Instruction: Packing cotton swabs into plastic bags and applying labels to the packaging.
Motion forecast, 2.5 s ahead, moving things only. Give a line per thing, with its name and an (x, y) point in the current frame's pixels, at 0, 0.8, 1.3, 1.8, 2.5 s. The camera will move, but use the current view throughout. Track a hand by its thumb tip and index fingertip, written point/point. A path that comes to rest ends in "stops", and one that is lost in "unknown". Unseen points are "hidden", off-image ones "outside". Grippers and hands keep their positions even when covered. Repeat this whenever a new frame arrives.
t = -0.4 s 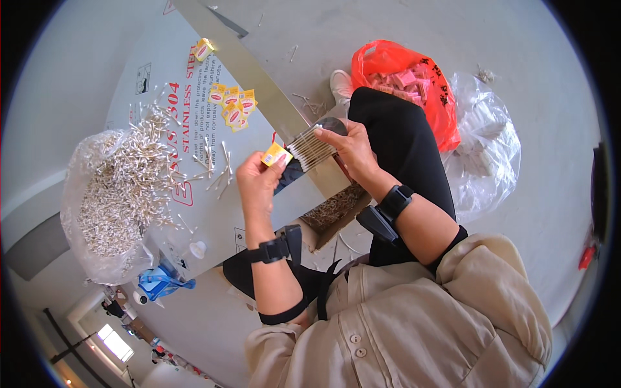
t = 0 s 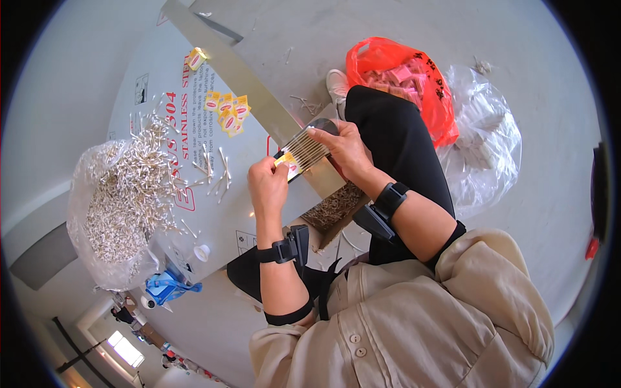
yellow paper label: (289, 166) (296, 160) (305, 155) (302, 155) (304, 149)
left hand: (284, 164)/(280, 173) (290, 156)/(278, 152) (291, 144)/(282, 132) (295, 164)/(286, 163) (287, 150)/(284, 154)

